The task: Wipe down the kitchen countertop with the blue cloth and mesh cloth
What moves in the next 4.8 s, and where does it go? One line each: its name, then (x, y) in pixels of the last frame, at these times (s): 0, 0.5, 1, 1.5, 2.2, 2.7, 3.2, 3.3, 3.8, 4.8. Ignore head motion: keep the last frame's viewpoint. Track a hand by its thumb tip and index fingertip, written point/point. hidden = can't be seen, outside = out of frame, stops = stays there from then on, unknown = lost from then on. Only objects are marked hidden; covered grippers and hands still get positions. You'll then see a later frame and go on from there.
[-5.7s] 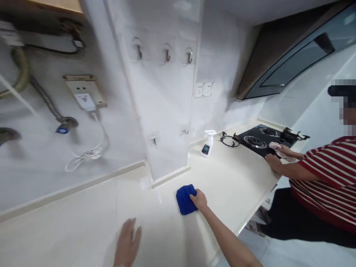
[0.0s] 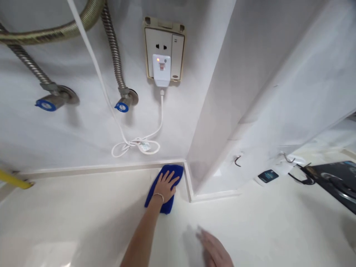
blue cloth: (165, 188) (150, 209) (155, 201) (157, 179) (162, 215) outside outside outside (220, 220) (203, 229)
left hand: (174, 188)/(180, 178) (147, 223)/(148, 206) (157, 207)/(150, 193) (157, 180)/(152, 171) (160, 221)/(158, 203) outside/(183, 251) unknown
right hand: (211, 259)/(202, 242) (164, 202)/(159, 189) (167, 200)/(168, 186) (164, 182)/(169, 170) (171, 222)/(175, 202) outside/(208, 252) outside outside/(254, 261) (232, 222)/(239, 208) (210, 234)/(215, 213)

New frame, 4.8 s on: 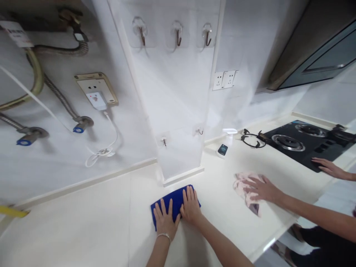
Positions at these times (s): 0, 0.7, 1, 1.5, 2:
blue cloth: (175, 205) (169, 199) (171, 198) (194, 190) (203, 238)
left hand: (175, 215)/(171, 202) (169, 206)/(168, 194) (174, 203)/(172, 191) (197, 203)/(195, 189) outside/(199, 246)
right hand: (181, 207)/(184, 191) (174, 200)/(179, 186) (181, 197)/(182, 183) (204, 192)/(205, 180) (205, 232)/(209, 216)

